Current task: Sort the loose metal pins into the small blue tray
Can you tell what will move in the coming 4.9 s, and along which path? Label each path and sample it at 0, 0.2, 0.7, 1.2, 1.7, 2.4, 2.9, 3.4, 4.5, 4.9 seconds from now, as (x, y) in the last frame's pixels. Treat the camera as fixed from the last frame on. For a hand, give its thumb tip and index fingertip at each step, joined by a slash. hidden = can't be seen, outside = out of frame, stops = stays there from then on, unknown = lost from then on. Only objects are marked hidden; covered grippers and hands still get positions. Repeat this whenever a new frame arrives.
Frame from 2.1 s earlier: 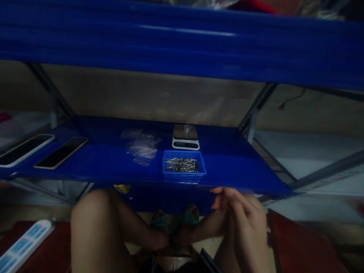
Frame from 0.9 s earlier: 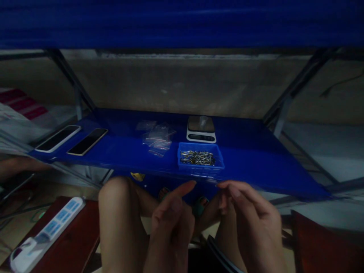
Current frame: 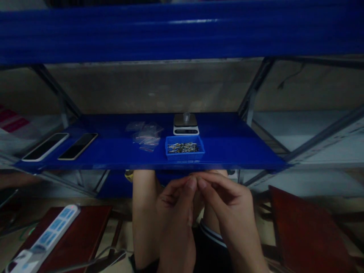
small clear plastic cup: (187, 118) (187, 118) (187, 118) (187, 118) (187, 118) (187, 118) (187, 118) (187, 116) (212, 140) (212, 140)
left hand: (194, 177)/(193, 180) (198, 176)/(197, 180) (187, 171)/(187, 176) (160, 158)/(156, 165) (165, 157)/(161, 150) (173, 164)/(176, 153) (168, 162)/(167, 154) (164, 154)/(163, 149) (154, 148)/(154, 148) (154, 143)/(155, 141)
right hand: (197, 179)/(191, 177) (201, 179)/(196, 176) (208, 170)/(201, 173) (202, 145)/(199, 145) (184, 150)/(178, 143) (182, 146)/(177, 144) (184, 144)/(178, 145) (188, 116)/(187, 111) (208, 141)/(209, 135) (210, 138)/(211, 133)

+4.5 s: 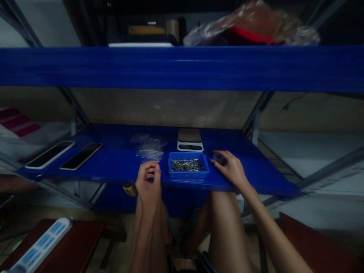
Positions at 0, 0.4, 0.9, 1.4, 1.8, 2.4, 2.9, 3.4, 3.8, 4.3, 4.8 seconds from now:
left hand: (157, 165)/(157, 165) (157, 159)/(158, 156) (134, 158)/(135, 158) (139, 148)/(142, 151) (141, 149)/(144, 153) (139, 153)/(143, 155) (155, 143)/(156, 144) (161, 147)/(161, 149) (171, 154)/(169, 153) (160, 146)/(162, 152) (160, 146)/(162, 153)
right hand: (212, 159)/(213, 153) (215, 157)/(215, 151) (218, 154)/(219, 151) (225, 148)/(222, 147) (224, 150)/(222, 150) (222, 150)/(221, 150) (208, 140)/(205, 140) (203, 144)/(199, 142) (199, 144)/(197, 141) (239, 152)/(236, 151) (233, 155)/(230, 153)

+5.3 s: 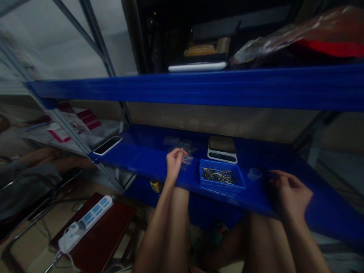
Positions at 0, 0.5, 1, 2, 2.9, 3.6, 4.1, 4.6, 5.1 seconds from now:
left hand: (183, 148)/(187, 156) (166, 155)/(166, 149) (185, 151)/(187, 152) (163, 158)/(137, 149) (179, 151)/(181, 151) (180, 152)/(184, 153) stops

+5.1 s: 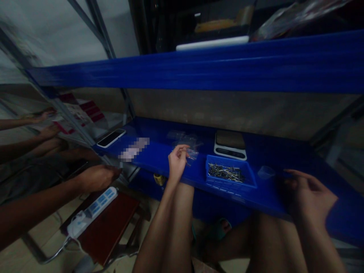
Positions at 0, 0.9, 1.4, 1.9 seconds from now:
left hand: (185, 147)/(189, 148) (144, 155)/(143, 146) (138, 162)/(135, 150) (138, 160)/(133, 146)

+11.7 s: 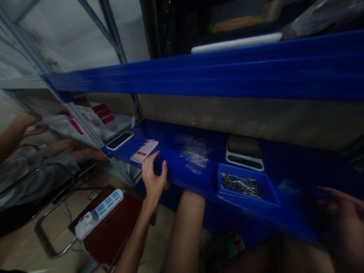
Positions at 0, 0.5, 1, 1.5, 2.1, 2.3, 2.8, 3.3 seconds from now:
left hand: (164, 163)/(158, 153) (212, 163)/(215, 162) (202, 161)/(202, 173) (206, 163)/(204, 176) (201, 163)/(204, 170) (187, 162)/(186, 159) (159, 155)/(158, 153) (196, 158)/(194, 158)

